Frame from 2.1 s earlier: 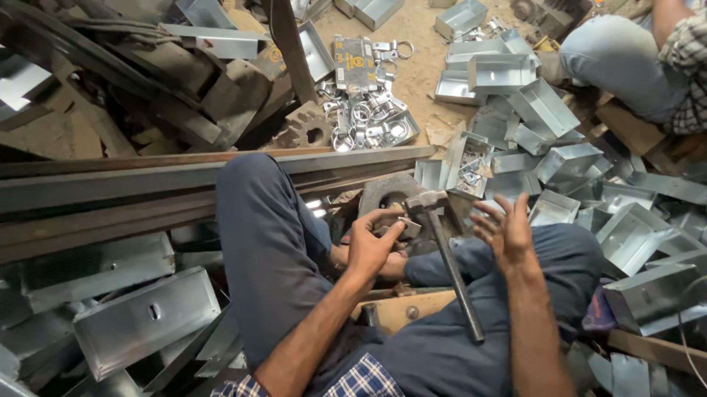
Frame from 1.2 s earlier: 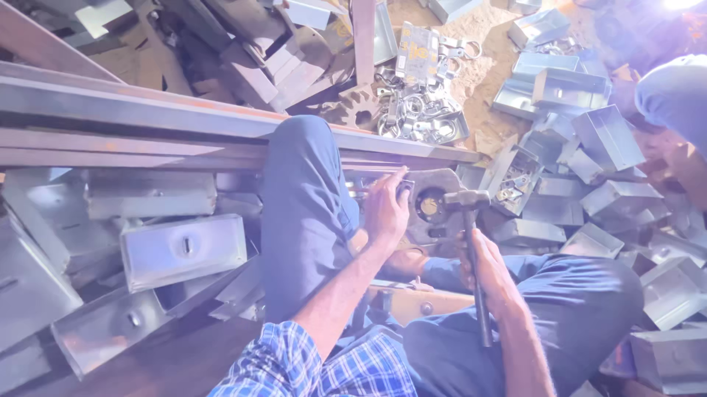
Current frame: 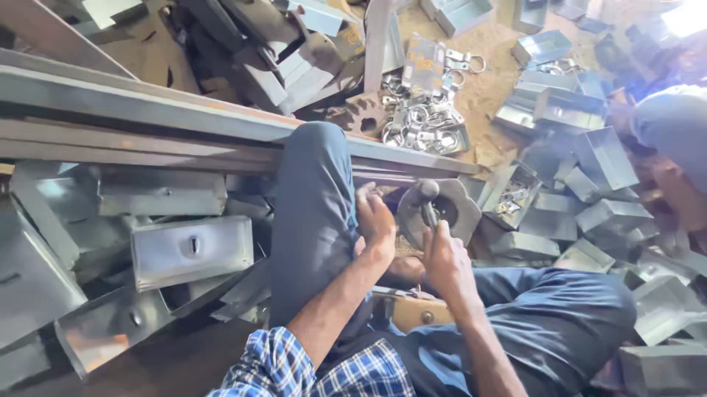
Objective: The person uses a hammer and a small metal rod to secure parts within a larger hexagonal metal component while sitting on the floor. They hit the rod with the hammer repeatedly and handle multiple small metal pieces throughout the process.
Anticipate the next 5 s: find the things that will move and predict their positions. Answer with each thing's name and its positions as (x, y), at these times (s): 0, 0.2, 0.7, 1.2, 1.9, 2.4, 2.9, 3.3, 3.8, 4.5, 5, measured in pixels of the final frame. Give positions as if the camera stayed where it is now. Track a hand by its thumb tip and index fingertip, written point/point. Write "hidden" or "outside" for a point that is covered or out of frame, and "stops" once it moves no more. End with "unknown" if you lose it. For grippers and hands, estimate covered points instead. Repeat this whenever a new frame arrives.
metal-handled hammer: (432, 224) (460, 237) (478, 256) (482, 268) (472, 262) (475, 260) (464, 236) (468, 230) (473, 233) (468, 247) (497, 243)
small metal latch with ring: (370, 193) (415, 192) (440, 194) hidden hidden hidden hidden hidden hidden hidden hidden
left hand: (370, 192)/(374, 181) (410, 190)/(399, 182) (452, 188)/(448, 182) (475, 213)/(474, 191) (470, 229)/(458, 185) (471, 246)/(459, 192) (466, 252)/(449, 193) (466, 239)/(450, 187) (469, 238)/(455, 186) (464, 244)/(456, 194) (558, 330)/(578, 296)
right hand: (426, 234)/(437, 234) (456, 229)/(459, 235) (483, 236)/(486, 231) (557, 232)/(545, 226) (553, 225)/(540, 218) (554, 237)/(558, 235) (562, 224)/(569, 227) (541, 222)/(549, 224) (532, 224)/(540, 221) (543, 241)/(551, 252) (549, 256)/(541, 257)

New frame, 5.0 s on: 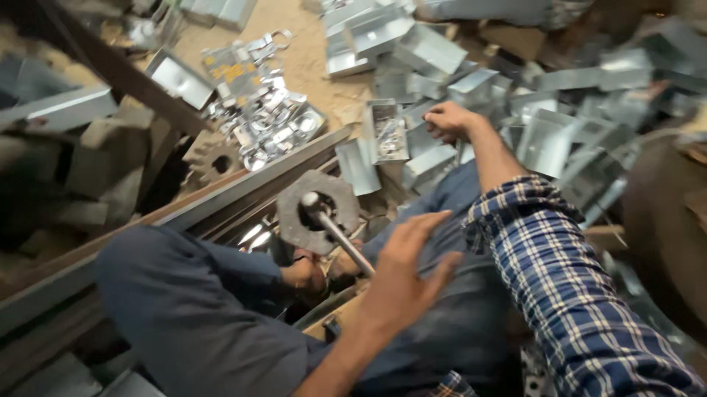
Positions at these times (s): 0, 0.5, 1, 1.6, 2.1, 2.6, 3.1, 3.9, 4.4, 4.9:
small metal latch with ring: hidden hidden hidden hidden hidden hidden (274, 258) (324, 297) (291, 273) (302, 251)
small flat metal plate: hidden hidden hidden hidden hidden hidden (541, 311) (481, 258) (327, 236) hidden
left hand: (456, 259)/(442, 214) (535, 300)/(567, 279) (510, 314)/(512, 303) (219, 65)/(215, 62) (195, 73)/(198, 72) (181, 228)/(199, 222) (249, 243)/(255, 230) (354, 283)/(345, 257) (298, 266)/(292, 254) (307, 251)/(296, 242)
right hand: (426, 118)/(424, 122) (422, 81)/(421, 85) (410, 69)/(412, 59) (294, 335)/(283, 298) (314, 221)/(312, 204) (518, 338)/(528, 331) (545, 355)/(539, 325) (502, 273)/(494, 254) (322, 243)/(323, 206) (339, 241)/(349, 253)

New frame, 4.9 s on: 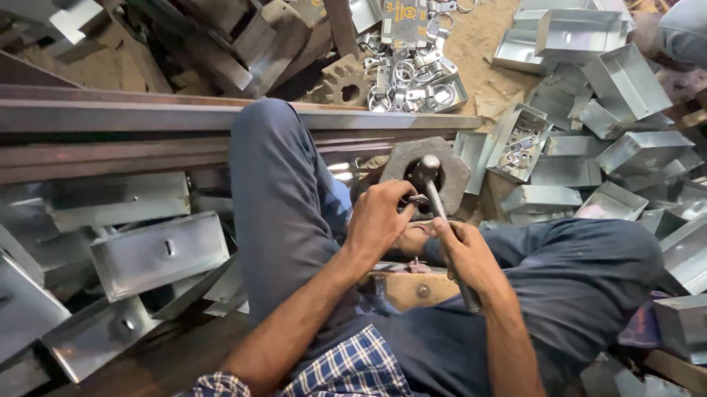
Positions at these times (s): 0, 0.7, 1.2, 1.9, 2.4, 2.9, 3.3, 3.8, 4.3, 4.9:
metal-handled hammer: (444, 223) (477, 206) (477, 210) stops
short steel punch rod: (379, 285) (379, 285) (379, 285) hidden hidden (409, 218) (418, 174) (425, 182) (426, 185) (424, 188)
left hand: (414, 206)/(412, 193) (416, 196)/(409, 183) (423, 208)/(421, 196) (397, 286)/(380, 266) (397, 283)/(390, 264) (402, 197)/(411, 189) (439, 181)/(429, 172) (445, 193)/(431, 181) (445, 197)/(434, 180) (443, 200)/(435, 183)
right hand: (435, 223)/(428, 240) (469, 221)/(487, 216) (466, 220)/(469, 230) (467, 221)/(473, 233) stops

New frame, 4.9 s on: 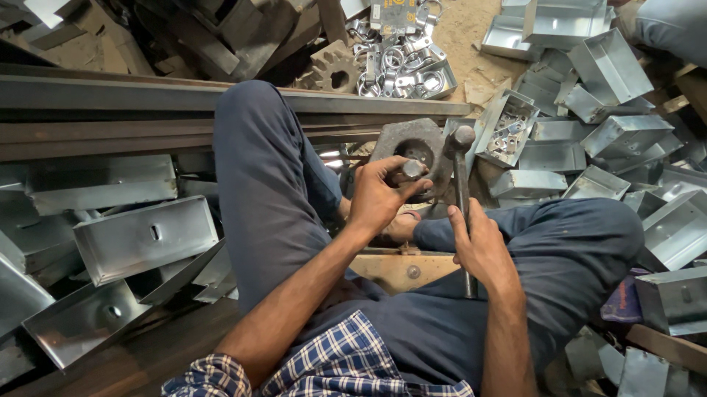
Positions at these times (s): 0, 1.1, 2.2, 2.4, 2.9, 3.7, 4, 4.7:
metal-handled hammer: (462, 197) (464, 195) (462, 195) (463, 195) (462, 195) (482, 197) (505, 207) (484, 246)
short steel punch rod: (409, 172) (413, 173) (410, 170) (412, 173) (413, 174) (415, 185) (415, 186) (410, 195)
right hand: (450, 207)/(459, 220) (451, 205)/(458, 215) (451, 205)/(458, 214) (450, 205)/(457, 214) (451, 205)/(457, 214) (478, 203)/(465, 215) (495, 236)/(485, 240) (474, 279)/(476, 277)

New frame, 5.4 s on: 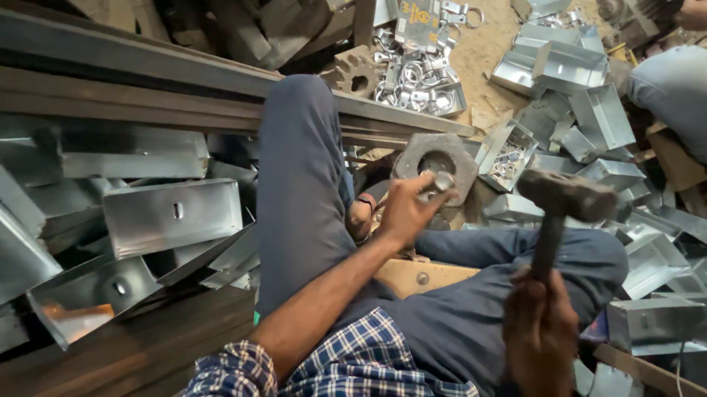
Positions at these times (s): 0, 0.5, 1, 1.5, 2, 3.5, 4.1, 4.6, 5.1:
metal-handled hammer: (548, 245) (515, 256) (513, 255) (513, 256) (514, 257) (529, 260) stops
short steel punch rod: (439, 184) (444, 180) (479, 176) (487, 178) (487, 195) (456, 173) (445, 168) (455, 170) (466, 174)
left hand: (453, 196)/(450, 178) (461, 190)/(453, 177) (495, 193)/(478, 178) (498, 192)/(483, 179) (498, 205)/(488, 192) (472, 184)/(461, 171) (463, 177)/(453, 166) (469, 182)/(461, 170) (481, 185)/(473, 168)
right hand: (537, 279)/(519, 281) (515, 265)/(492, 267) (513, 263)/(490, 266) (515, 263)/(490, 267) (515, 264)/(489, 269) (529, 270)/(506, 279) (528, 268)/(506, 275) stops

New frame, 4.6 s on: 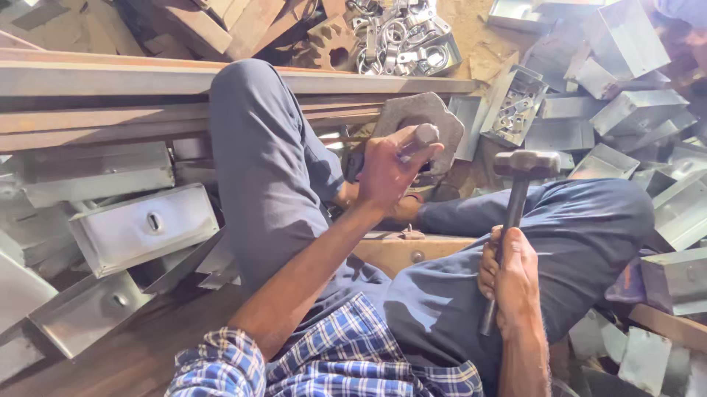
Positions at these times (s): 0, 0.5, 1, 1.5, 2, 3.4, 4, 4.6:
metal-handled hammer: (513, 218) (515, 221) (511, 220) (543, 218) (536, 207) (525, 196) (594, 207) (522, 220)
short steel punch rod: (422, 139) (432, 142) (441, 155) (442, 162) (439, 160) (426, 167) (433, 167) (432, 165)
left hand: (438, 150)/(430, 138) (449, 151)/(439, 135) (448, 161)/(447, 142) (442, 174)/(451, 154) (441, 170)/(445, 146) (430, 177)/(432, 152) (434, 179)/(436, 153) (440, 172)/(440, 158)
right hand: (513, 230)/(491, 239) (516, 230)/(493, 241) (513, 229)/(489, 240) (499, 257)/(488, 243) (502, 239)/(499, 227) (506, 248)/(501, 249) (576, 255)/(534, 245) (506, 255)/(513, 240)

